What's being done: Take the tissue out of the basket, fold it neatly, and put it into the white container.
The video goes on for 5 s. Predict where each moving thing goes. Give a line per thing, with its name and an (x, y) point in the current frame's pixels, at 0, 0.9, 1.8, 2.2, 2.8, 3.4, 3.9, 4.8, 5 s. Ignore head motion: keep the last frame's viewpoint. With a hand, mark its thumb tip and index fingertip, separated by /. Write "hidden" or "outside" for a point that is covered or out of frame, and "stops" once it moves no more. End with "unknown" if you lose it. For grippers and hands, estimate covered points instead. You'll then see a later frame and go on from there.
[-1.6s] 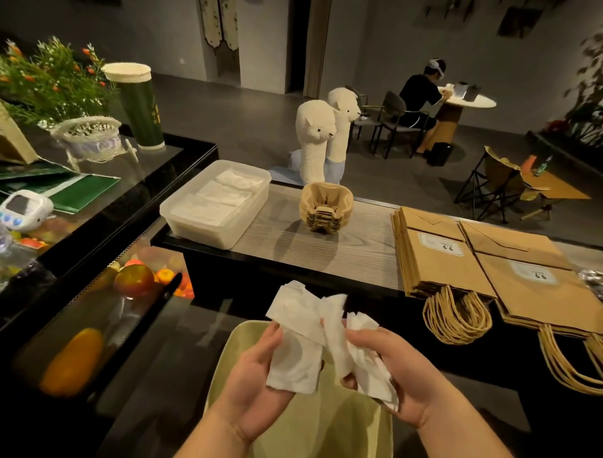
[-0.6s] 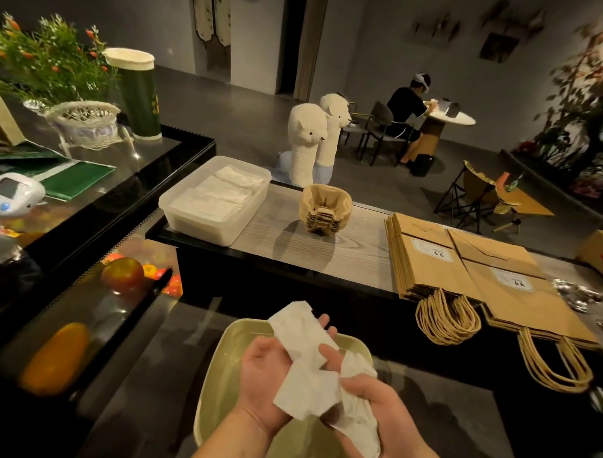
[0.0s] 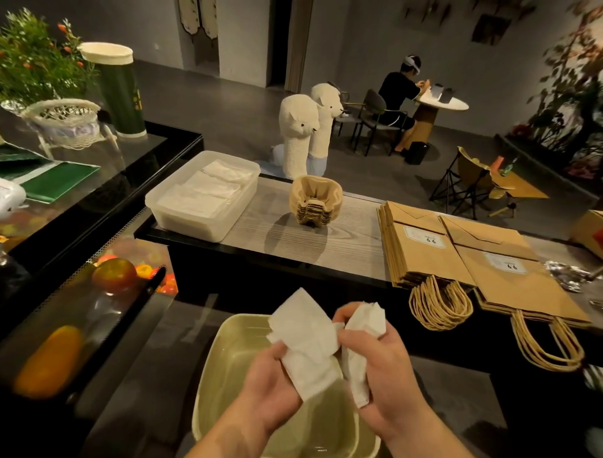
bunch of white tissues: (322, 346) (341, 338) (321, 349) (313, 340) (314, 354) (323, 356) (309, 353) (319, 231) (318, 233)
left hand: (295, 337)/(325, 339) (293, 312)/(321, 304) (320, 326)/(339, 334) (304, 320)/(320, 320) (314, 337)/(319, 331) (318, 333)/(347, 339) (306, 317)/(334, 317) (305, 241)/(312, 215) (312, 242)/(316, 212)
right hand: (332, 341)/(336, 318) (448, 284)/(353, 289) (330, 349)/(349, 330) (323, 362)/(331, 378) (323, 332)/(324, 351) (341, 325)/(338, 321) (315, 333)/(333, 307) (328, 236)/(330, 223) (333, 217)/(335, 216)

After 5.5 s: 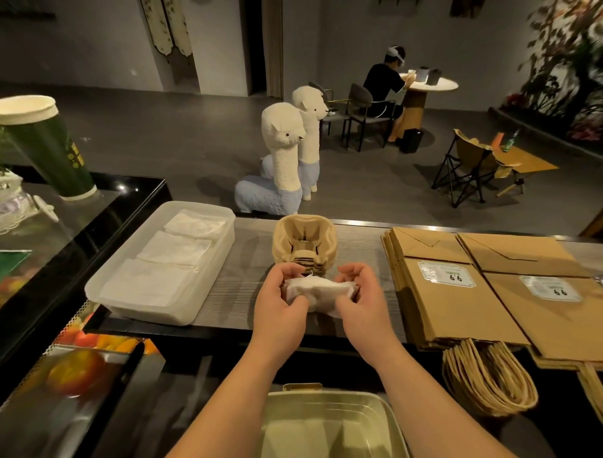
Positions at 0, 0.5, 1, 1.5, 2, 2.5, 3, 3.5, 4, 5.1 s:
bunch of white tissues: (319, 293) (329, 299) (313, 279) (317, 295) (311, 294) (314, 298) (314, 285) (323, 298) (321, 292) (206, 289)
left hand: (303, 301)/(307, 273) (327, 310)/(319, 273) (308, 286)/(303, 266) (302, 305)/(311, 271) (295, 306)/(304, 269) (293, 308)/(307, 274) (323, 295)/(313, 265) (314, 308)/(314, 273) (309, 302)/(313, 266) (165, 276)/(155, 256)
right hand: (334, 298)/(336, 271) (346, 271)/(340, 245) (327, 295)/(334, 275) (328, 305)/(327, 272) (324, 299)/(327, 270) (332, 304)/(329, 268) (327, 294)/(343, 266) (332, 306)/(328, 273) (335, 298)/(330, 272) (251, 284)/(200, 276)

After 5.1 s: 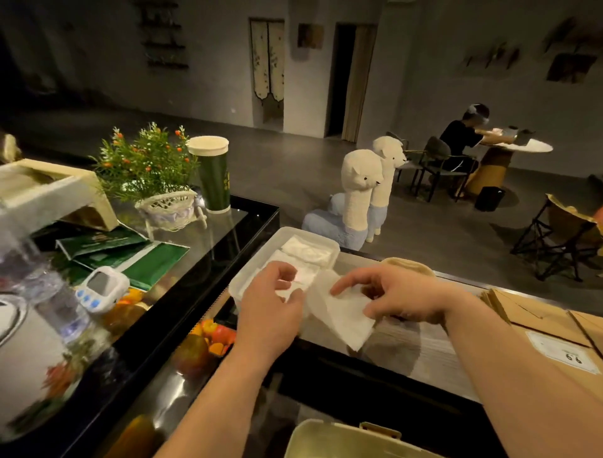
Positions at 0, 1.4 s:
bunch of white tissues: (341, 308) (299, 272)
left hand: (301, 290)/(299, 272) (311, 438)/(310, 436)
right hand: (370, 313)/(333, 296) outside

